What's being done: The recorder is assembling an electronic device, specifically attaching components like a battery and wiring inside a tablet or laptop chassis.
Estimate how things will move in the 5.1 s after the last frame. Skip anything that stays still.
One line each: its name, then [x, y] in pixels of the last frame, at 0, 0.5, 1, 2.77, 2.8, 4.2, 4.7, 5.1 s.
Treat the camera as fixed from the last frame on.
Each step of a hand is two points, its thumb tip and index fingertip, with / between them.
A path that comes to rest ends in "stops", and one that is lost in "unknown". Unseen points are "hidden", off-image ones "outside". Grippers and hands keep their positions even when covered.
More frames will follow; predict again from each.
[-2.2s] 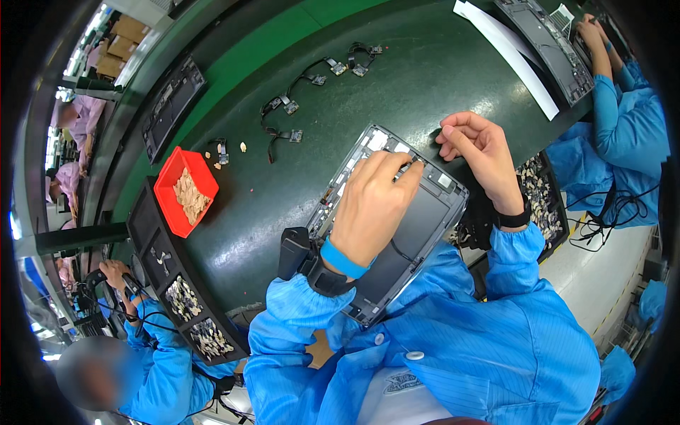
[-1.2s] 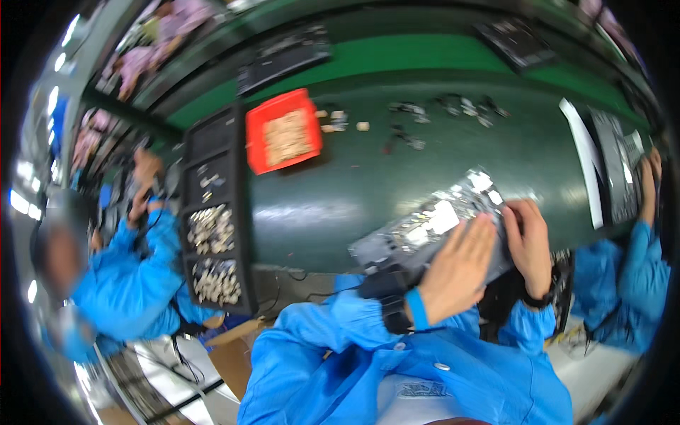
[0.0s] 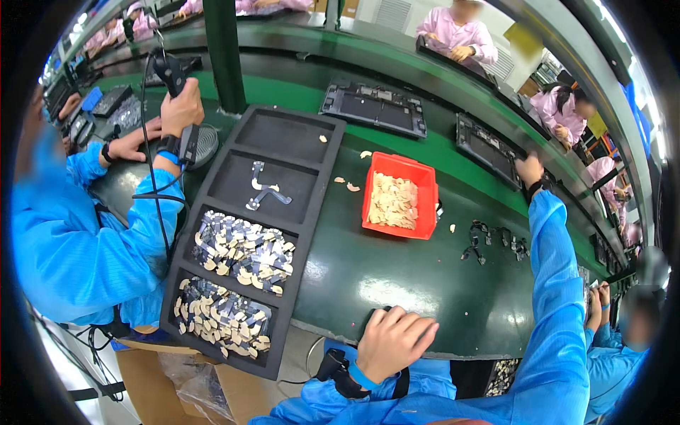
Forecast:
open tablet chassis: [489, 151] [508, 145] stops
open tablet chassis: [374, 109] [381, 97] [520, 139] [468, 319] stops
small flex cable: [257, 176] [257, 176] [257, 176] [484, 213] [526, 227] [513, 257] [515, 257] [505, 256]
left hand: [433, 327]/[430, 325] [443, 334]/[446, 324] [442, 326]/[440, 318] [423, 189]/[420, 167] [463, 211]/[462, 188] [500, 262]/[507, 248] [507, 263]/[510, 252] [473, 222]/[477, 213]
right hand: [520, 161]/[529, 152] [409, 99]/[421, 110] [580, 207]/[588, 172] [516, 320]/[523, 303] [524, 317]/[531, 300] [500, 270]/[500, 254] [504, 271]/[504, 255] [508, 260]/[500, 250]

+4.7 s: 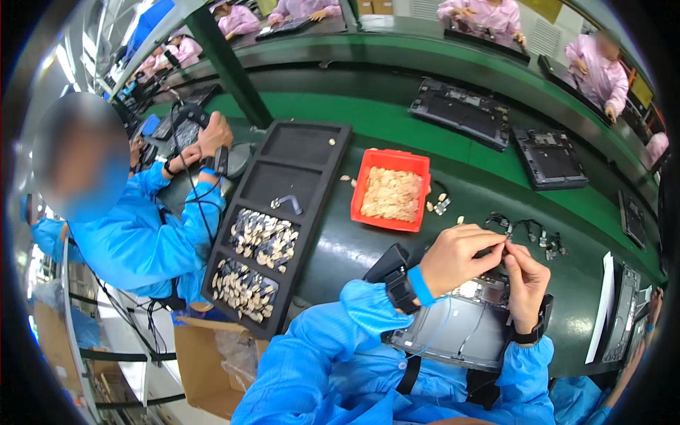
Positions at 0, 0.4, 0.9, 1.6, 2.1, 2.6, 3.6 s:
small flex cable: [505, 243] [501, 245] [478, 253] [482, 251] [472, 258] [483, 240] [527, 300]
left hand: [500, 251]/[503, 238] [448, 206]/[451, 196] [477, 255]/[487, 236] [475, 252]/[486, 245] [466, 243]/[471, 241] [446, 213]/[440, 208] [446, 293]/[439, 271]
right hand: [505, 260]/[504, 242] [511, 248]/[503, 237] [480, 261]/[473, 246] [484, 265]/[482, 248] [476, 269]/[474, 251] [493, 256]/[493, 237] [539, 308]/[539, 302]

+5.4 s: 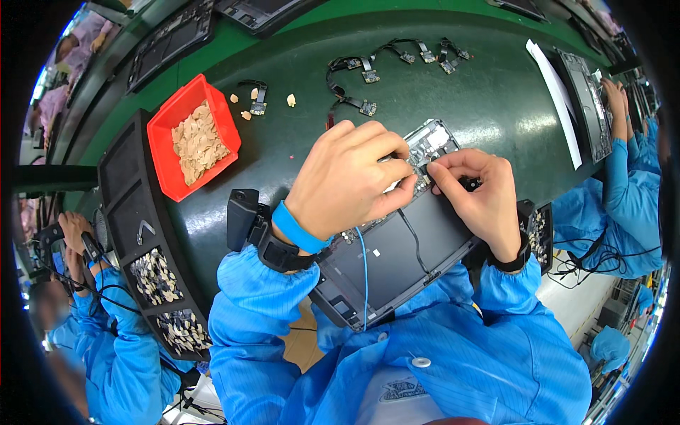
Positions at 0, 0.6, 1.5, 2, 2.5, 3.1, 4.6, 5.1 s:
open tablet chassis: [391, 232] [389, 236] [401, 233] [417, 225] [415, 226] [413, 227] [397, 200] [400, 203]
small flex cable: [423, 172] [425, 177] [455, 175] [463, 172] [460, 182] [458, 183] hidden hidden
left hand: [403, 179]/[401, 174] [415, 196]/[416, 180] [440, 196]/[431, 176] [450, 193]/[457, 177] [447, 194]/[455, 185] [445, 196]/[458, 185] [463, 249]/[482, 184] [467, 252]/[483, 199]
right hand: [435, 168]/[438, 168] [434, 168]/[436, 172] [468, 162]/[469, 144] [470, 156]/[464, 134] [468, 145]/[466, 131] [464, 147]/[461, 135] [500, 165]/[481, 147] [519, 164]/[478, 152]

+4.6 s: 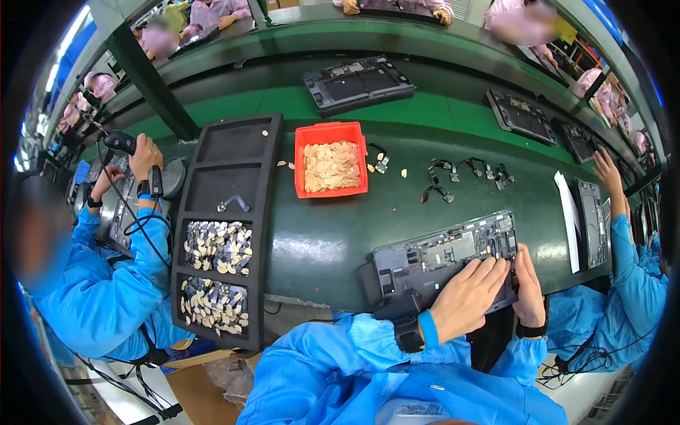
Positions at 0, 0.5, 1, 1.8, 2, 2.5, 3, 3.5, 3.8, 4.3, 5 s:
open tablet chassis: [444, 266] [443, 271] [444, 275] [452, 263] [442, 270] [459, 90] [396, 83] stops
open tablet chassis: [358, 85] [358, 85] [358, 85] [358, 85] [358, 85] [358, 85] [358, 85] [303, 73] [377, 59] [461, 266] [452, 246]
left hand: [481, 312]/[506, 260] [481, 318]/[502, 277] [454, 320]/[469, 279] [392, 277]/[382, 237] [383, 283]/[376, 246] [403, 288]/[408, 264] [414, 300]/[420, 276] [411, 313]/[418, 292] [404, 297]/[411, 280] [394, 291]/[390, 275] [211, 212]/[206, 202]
right hand: [517, 255]/[507, 242] [530, 256]/[503, 248] [495, 268]/[493, 248] [516, 260]/[512, 245] [504, 266]/[507, 248] [513, 81]/[508, 82] [392, 62]/[402, 65] [346, 40]/[357, 52] [438, 38]/[437, 40] [522, 261]/[522, 242] [507, 256]/[520, 227]

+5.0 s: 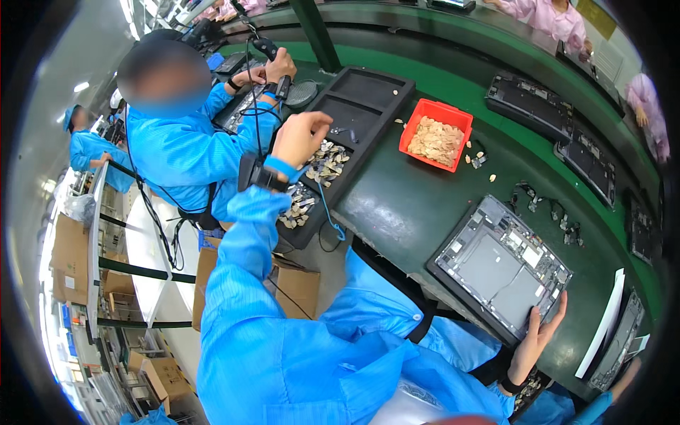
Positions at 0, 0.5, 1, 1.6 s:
small flex cable: [344, 132] [343, 134] [506, 186] [519, 198]
left hand: [328, 131]/[327, 122] [335, 136]/[333, 129] [499, 187]/[501, 175] [512, 202]/[521, 184]
right hand: [538, 309]/[564, 292] [535, 323]/[551, 313] [514, 230]/[513, 221] [525, 211]/[524, 196]

